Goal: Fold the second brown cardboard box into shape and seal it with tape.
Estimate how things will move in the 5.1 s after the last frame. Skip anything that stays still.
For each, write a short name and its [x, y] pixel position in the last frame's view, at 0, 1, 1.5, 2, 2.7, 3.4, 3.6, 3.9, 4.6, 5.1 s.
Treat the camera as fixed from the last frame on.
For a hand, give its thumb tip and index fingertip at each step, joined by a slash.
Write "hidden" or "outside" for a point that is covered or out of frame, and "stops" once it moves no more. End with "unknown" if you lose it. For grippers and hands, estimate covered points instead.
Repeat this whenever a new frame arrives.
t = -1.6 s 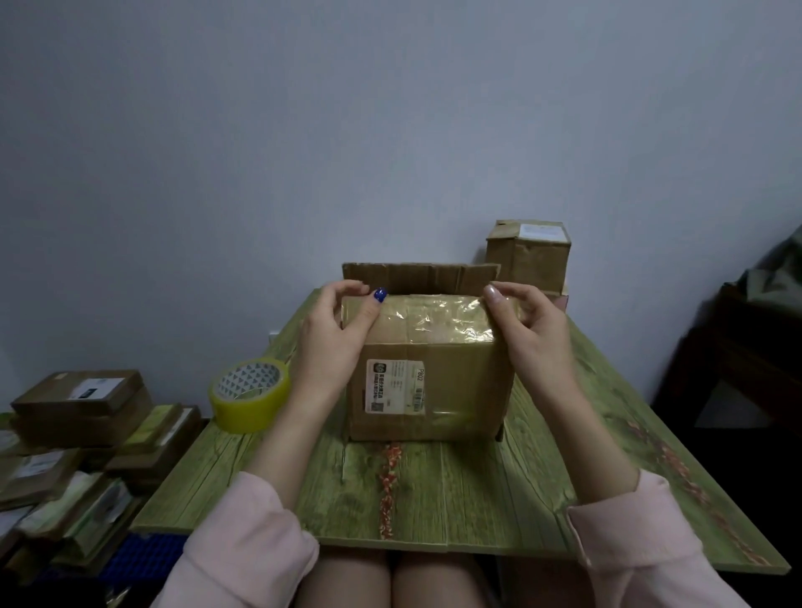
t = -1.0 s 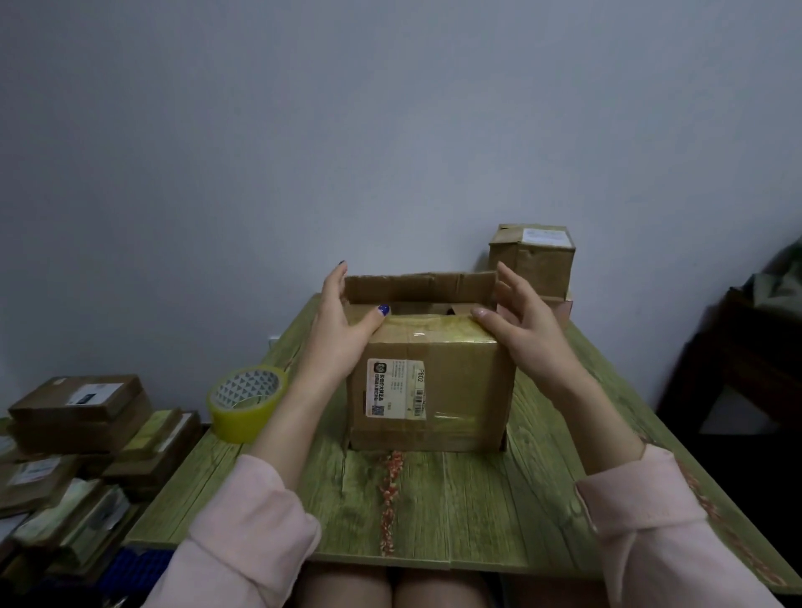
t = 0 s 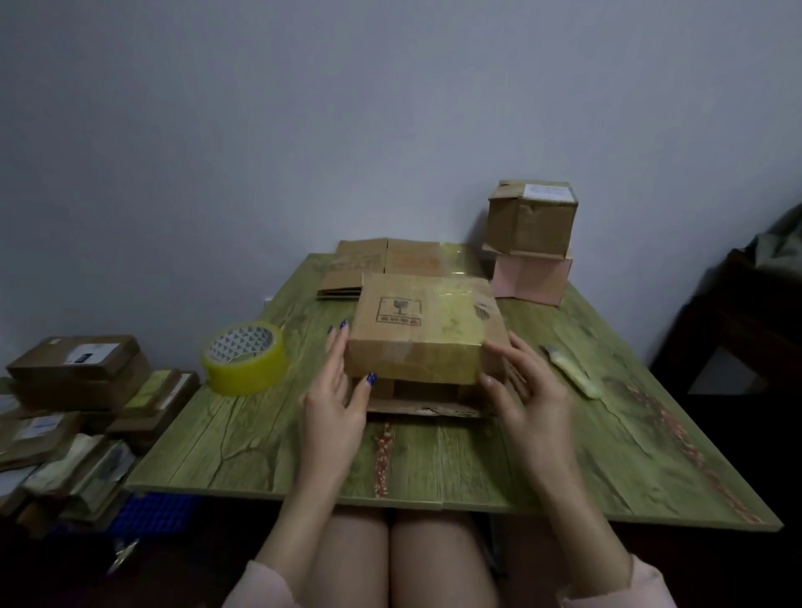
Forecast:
brown cardboard box with fragile symbol: [426, 341] [423, 341] [425, 341] [425, 340] [421, 339] [414, 349] [414, 350] [415, 349] [416, 350] [408, 313]
left hand: [369, 380]/[344, 320] [398, 376]/[354, 331] [393, 372]/[352, 323] [393, 369]/[357, 337] [369, 371]/[360, 345] [368, 387]/[368, 327] [365, 383]/[373, 333] [363, 378]/[362, 317] [349, 372]/[347, 311] [336, 319]/[320, 288]
right hand: [481, 378]/[484, 343] [455, 397]/[480, 327] [466, 378]/[498, 316] [433, 363]/[498, 336] [468, 373]/[483, 339] [474, 393]/[480, 332] [478, 388]/[480, 333] [476, 387]/[478, 334] [483, 381]/[477, 317] [498, 316]/[512, 261]

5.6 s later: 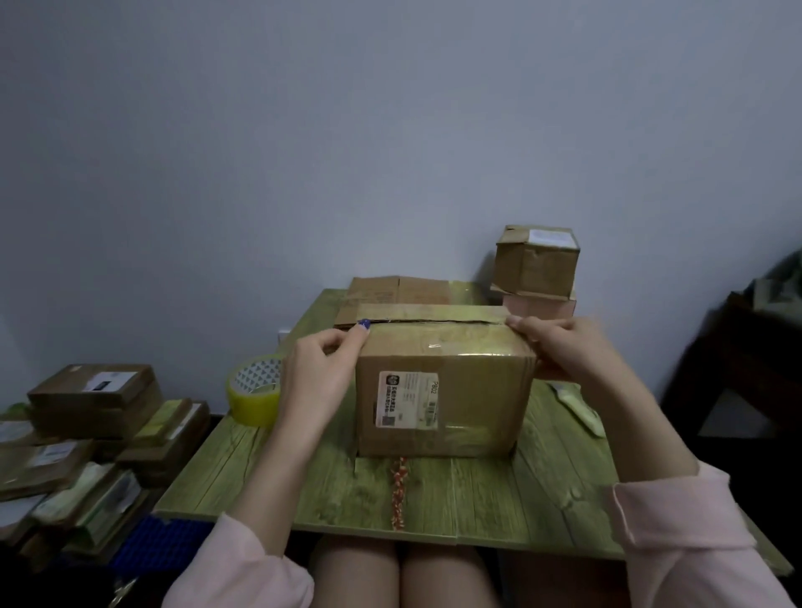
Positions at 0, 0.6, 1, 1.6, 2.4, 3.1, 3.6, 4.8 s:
brown cardboard box with fragile symbol: [441, 380] [433, 372] [421, 384] [421, 384] [421, 384] [421, 384] [415, 372] [426, 384]
yellow packing tape roll: [261, 389] [261, 389] [267, 388] [310, 418] [486, 502] [461, 391] [514, 390] [480, 409]
left hand: [362, 319]/[368, 346] [352, 307]/[370, 286] [284, 417]/[270, 384] [312, 477]/[306, 453] [512, 568]/[490, 519] [440, 395]/[438, 386] [394, 345]/[394, 291] [435, 331]/[449, 322]
right hand: [502, 317]/[507, 340] [516, 295]/[499, 300] [520, 381]/[532, 381] [427, 378]/[442, 380] [524, 462]/[509, 449] [492, 262]/[500, 280] [518, 241]/[525, 254] [484, 272]/[485, 287]

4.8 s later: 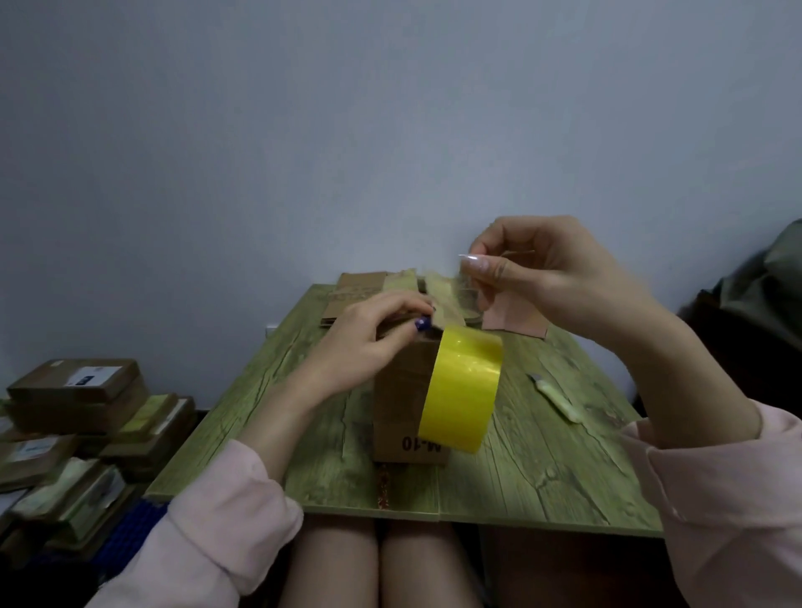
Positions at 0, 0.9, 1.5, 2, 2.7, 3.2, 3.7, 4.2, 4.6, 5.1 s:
brown cardboard box with fragile symbol: [411, 370] [417, 393] [417, 393] [412, 359] [420, 360] [412, 354] [418, 351] [420, 345] [416, 340] [412, 339]
yellow packing tape roll: [460, 389] [483, 504] outside [442, 561] [438, 467] [426, 448] [444, 413] [452, 390] [440, 397] [435, 402]
left hand: [420, 320]/[434, 312] [480, 463]/[474, 444] [444, 493]/[420, 517] [357, 288]/[373, 285] [412, 320]/[418, 312] [383, 299]/[417, 306] [398, 295]/[422, 306] [400, 294]/[424, 304] [419, 326]/[421, 309] [423, 338]/[416, 313]
right hand: [464, 261]/[465, 275] [450, 178]/[458, 196] [455, 152]/[462, 167] [453, 142]/[461, 157] [441, 165]/[450, 178] [417, 171]/[425, 181] [407, 148]/[415, 161] [405, 130]/[411, 143] [389, 162]/[397, 174] [374, 192]/[381, 202]

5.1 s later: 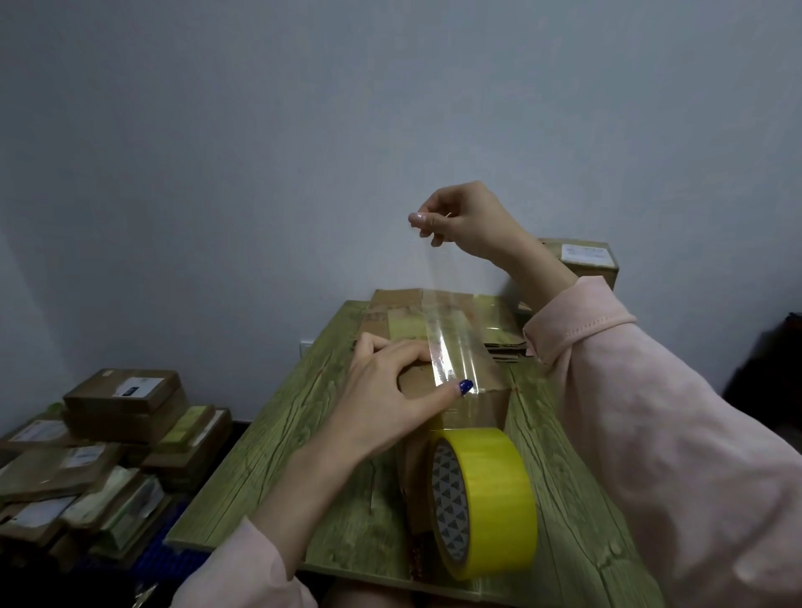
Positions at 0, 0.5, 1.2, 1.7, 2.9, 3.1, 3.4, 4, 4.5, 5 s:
brown cardboard box with fragile symbol: [451, 394] [449, 393] [448, 390] [448, 392] [444, 393] [445, 393] [449, 393] [453, 394] [446, 395] [466, 426]
yellow packing tape roll: [482, 503] [479, 500] [479, 500] [477, 500] [473, 502] [503, 542] stops
left hand: [463, 387]/[455, 356] [462, 381]/[439, 330] [467, 382]/[453, 295] [462, 385]/[465, 339] [457, 383]/[466, 342] [456, 379]/[463, 338] [454, 378]/[462, 341] [459, 375]/[466, 341] [443, 375]/[459, 342] [434, 354]/[443, 330]
right hand: [409, 215]/[416, 226] [408, 228]/[416, 238] [407, 259]/[414, 267] [408, 274]/[416, 283] [404, 295]/[413, 301] [417, 281]/[420, 280] [408, 331]/[421, 285] [409, 302]/[434, 309] [414, 303]/[415, 307] [436, 327]/[428, 338]

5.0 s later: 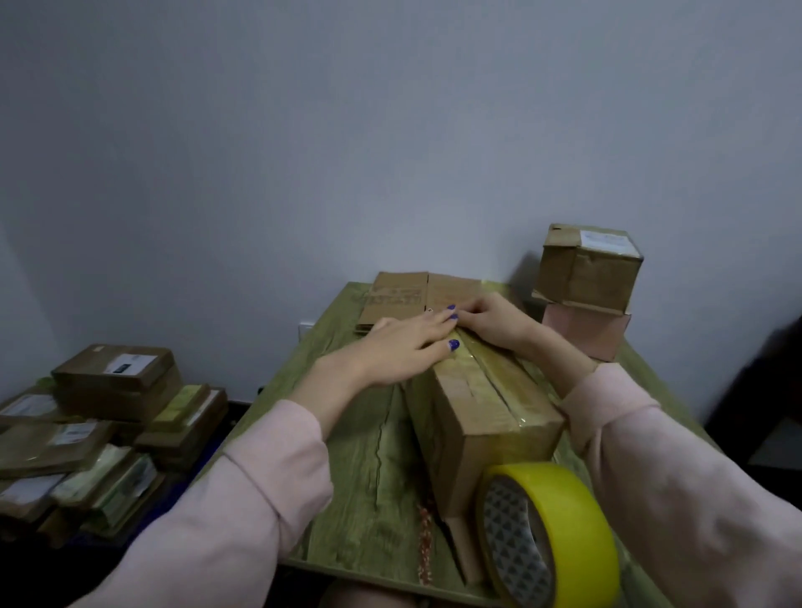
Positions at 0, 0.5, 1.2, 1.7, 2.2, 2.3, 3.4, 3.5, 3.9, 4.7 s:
brown cardboard box with fragile symbol: [479, 420] [477, 426] [483, 425] [483, 417] [480, 425] [481, 425] [485, 441] [497, 460] [528, 514] [528, 514]
yellow packing tape roll: [546, 542] [546, 542] [546, 542] [546, 542] [546, 542] [546, 542] [546, 542] [546, 542] [546, 542] [481, 508]
pale green utility knife: hidden hidden hidden hidden hidden hidden hidden hidden [622, 434] [491, 373]
left hand: [449, 343]/[458, 317] [443, 344]/[456, 324] [496, 363]/[504, 357] [513, 473]/[518, 460] [469, 357]/[458, 328] [469, 355]/[456, 333] [510, 432]/[519, 396] [506, 427]/[520, 391] [455, 429]/[476, 459] [503, 498]/[503, 472]
right hand: [450, 313]/[440, 325] [451, 321]/[437, 326] [444, 320]/[439, 328] [443, 316]/[438, 324] [446, 320]/[447, 334] [453, 313]/[447, 329] [485, 334]/[480, 319] [519, 339]/[506, 330] [611, 432]/[624, 440] [458, 413]/[476, 375]

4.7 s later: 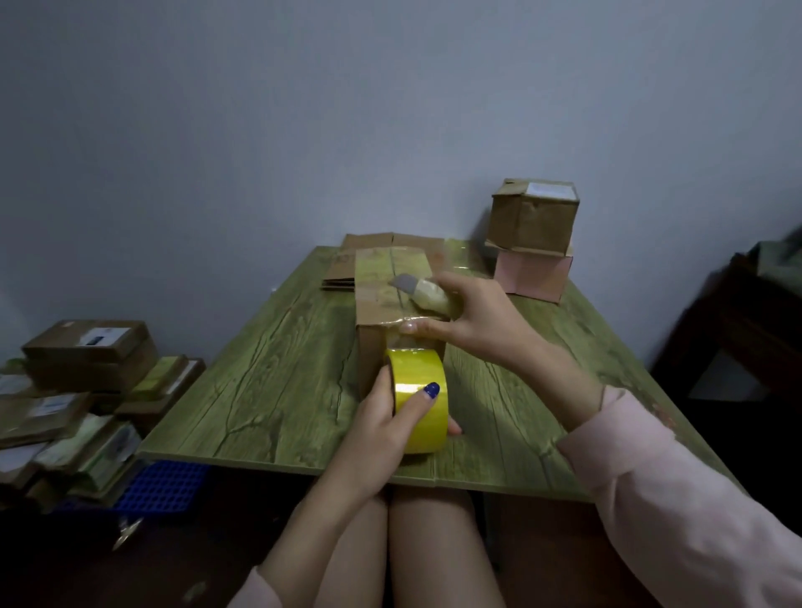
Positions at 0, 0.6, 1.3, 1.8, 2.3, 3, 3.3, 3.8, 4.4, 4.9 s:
yellow packing tape roll: [417, 400] [420, 419] [419, 414] [433, 452] [435, 445] [432, 443] [432, 441] [432, 442] [432, 444] [421, 471]
pale green utility knife: [429, 295] [415, 306] [436, 298] [408, 314] [436, 338] [437, 356] [470, 355] [518, 400] [493, 404] [493, 404]
left hand: [434, 387]/[437, 373] [426, 374]/[445, 395] [431, 385]/[396, 355] [432, 395]/[417, 393] [437, 392]/[423, 378] [438, 392]/[413, 375] [434, 388]/[414, 370] [437, 388]/[417, 367] [438, 392]/[422, 371] [426, 416]/[414, 396]
right hand: [399, 326]/[419, 300] [378, 327]/[402, 305] [429, 309]/[422, 291] [398, 320]/[436, 322] [426, 351]/[464, 359] [435, 347]/[399, 305] [471, 365]/[466, 332] [481, 355]/[488, 317] [381, 318]/[371, 295] [377, 319]/[372, 295]

